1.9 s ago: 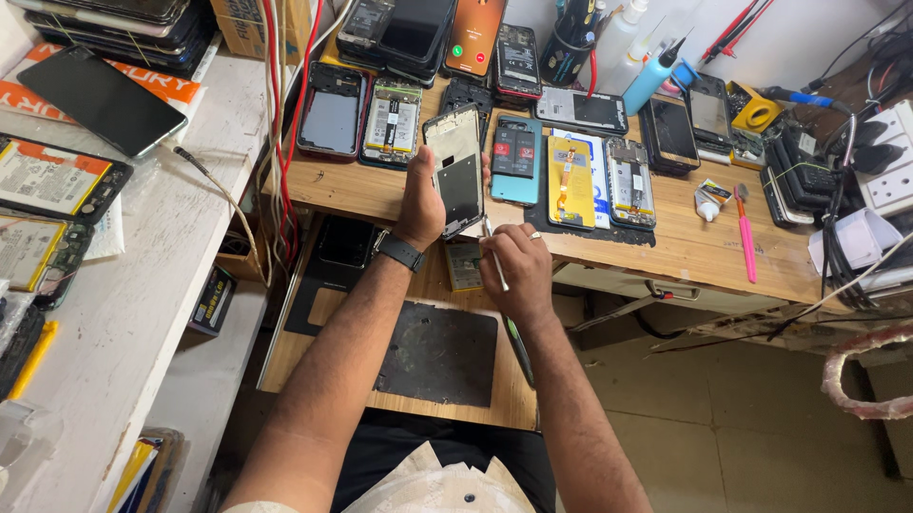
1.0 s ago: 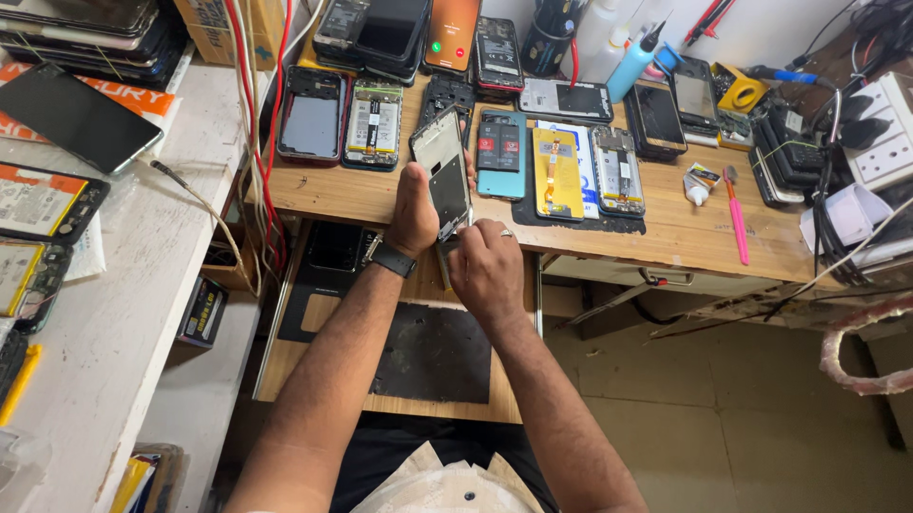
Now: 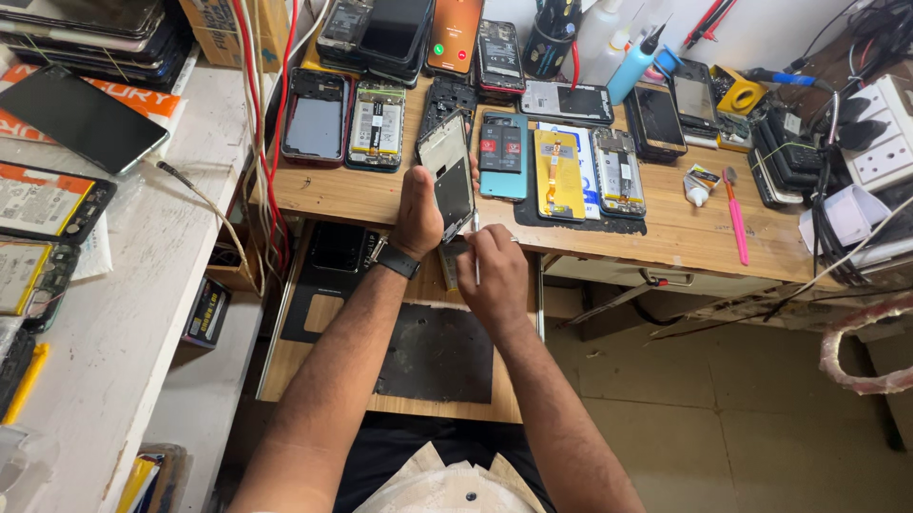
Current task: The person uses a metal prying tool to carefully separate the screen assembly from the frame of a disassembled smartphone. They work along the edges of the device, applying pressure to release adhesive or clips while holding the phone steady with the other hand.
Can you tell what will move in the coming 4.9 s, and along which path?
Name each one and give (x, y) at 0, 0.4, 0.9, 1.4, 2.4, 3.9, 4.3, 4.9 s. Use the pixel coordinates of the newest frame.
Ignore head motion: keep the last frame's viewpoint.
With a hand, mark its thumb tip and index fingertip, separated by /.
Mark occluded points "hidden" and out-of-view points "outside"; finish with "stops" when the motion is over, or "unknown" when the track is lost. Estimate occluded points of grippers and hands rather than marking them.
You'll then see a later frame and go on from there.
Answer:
silver metal prying tool: (476, 248) (475, 248) (476, 249) (515, 156) (521, 137) (495, 254) stops
left hand: (414, 168)/(464, 144) (412, 165)/(463, 135) (412, 162)/(467, 144) (400, 151)/(444, 125) (399, 144)/(456, 138) (418, 171)/(482, 169) (417, 172)/(480, 167) (419, 171)/(480, 152)
right hand: (468, 250)/(469, 239) (466, 251)/(467, 236) (468, 247)/(468, 235) (504, 146)/(508, 147) (509, 114)/(504, 109) (488, 256)/(486, 240) stops

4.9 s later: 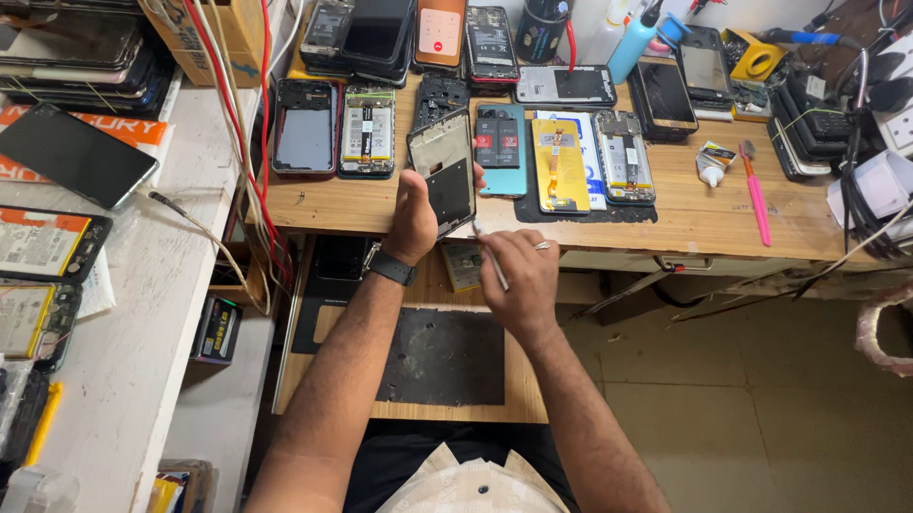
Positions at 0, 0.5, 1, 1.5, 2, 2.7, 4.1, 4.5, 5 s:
smartphone frame with black pad: (444, 172) (444, 170) (442, 169) (444, 169) (444, 170) (405, 156) (440, 171) stops
silver metal prying tool: (491, 256) (498, 255) (484, 232) (487, 256) (482, 258) (442, 29) (496, 252) stops
left hand: (403, 177)/(469, 150) (404, 175)/(473, 160) (401, 175)/(469, 156) (406, 179)/(471, 163) (406, 180)/(472, 164) (362, 168)/(416, 122) (391, 162)/(465, 152) stops
right hand: (486, 253)/(481, 237) (492, 253)/(491, 236) (489, 249)/(486, 235) (480, 252)/(478, 238) (480, 252)/(477, 242) (406, 81)/(432, 38) (494, 254)/(483, 227) stops

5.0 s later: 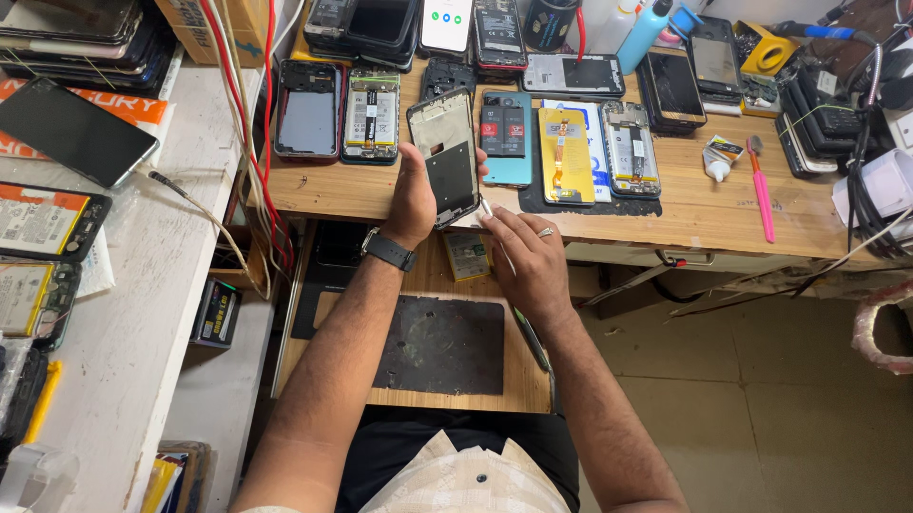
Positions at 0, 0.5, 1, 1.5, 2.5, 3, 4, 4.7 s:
silver metal prying tool: (499, 239) (486, 244) (490, 247) (477, 253) (481, 222) (484, 216) stops
left hand: (398, 147)/(469, 133) (400, 150)/(473, 144) (405, 158)/(473, 145) (408, 158)/(474, 149) (410, 158)/(478, 155) stops
right hand: (496, 243)/(485, 216) (480, 242)/(479, 223) (485, 243)/(481, 225) (475, 247)/(470, 229) (495, 245)/(479, 221) (501, 243)/(487, 220) (509, 247)/(486, 223) (508, 249)/(491, 228)

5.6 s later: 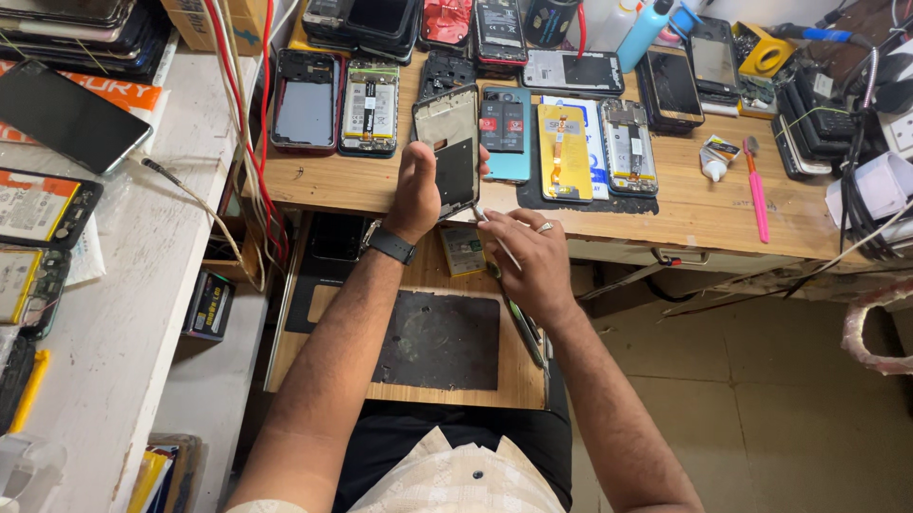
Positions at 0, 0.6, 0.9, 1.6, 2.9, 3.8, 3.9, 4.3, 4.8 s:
silver metal prying tool: (498, 239) (467, 257) (467, 257) (466, 254) (466, 253) (475, 244) (484, 234) (459, 192) (448, 185)
left hand: (414, 147)/(480, 151) (411, 155)/(476, 144) (409, 151)/(476, 142) (403, 149)/(475, 132) (404, 142)/(480, 134) (417, 143)/(481, 141) (409, 140)/(478, 136) (404, 129)/(472, 139) (416, 136)/(456, 139)
right hand: (491, 242)/(483, 222) (457, 252)/(456, 230) (457, 253)/(457, 234) (454, 247)/(449, 234) (457, 248)/(455, 235) (469, 232)/(462, 222) (480, 228)/(476, 215) (451, 200)/(452, 167) (440, 187)/(438, 150)

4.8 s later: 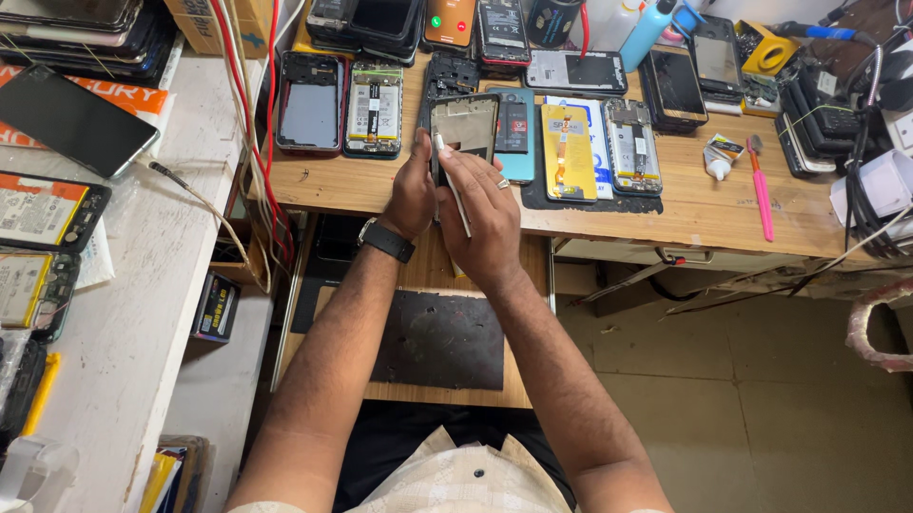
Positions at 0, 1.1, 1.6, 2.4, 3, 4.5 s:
smartphone frame with black pad: (465, 145) (454, 156) (444, 154) (444, 235) (442, 243) (460, 241)
silver metal prying tool: (454, 187) (480, 235) (451, 341) stops
dark green cleaning brush: hidden hidden (513, 298) (477, 328) (478, 345) (511, 201)
left hand: (420, 137)/(461, 140) (405, 130)/(479, 143) (401, 129)/(470, 131) (384, 235)/(472, 211) (389, 244)/(465, 221) (388, 204)/(479, 214)
right hand: (445, 189)/(444, 151) (469, 234)/(473, 229) (507, 312)/(517, 303) (506, 332)/(505, 332) (488, 353)/(492, 345) (505, 224)/(508, 230)

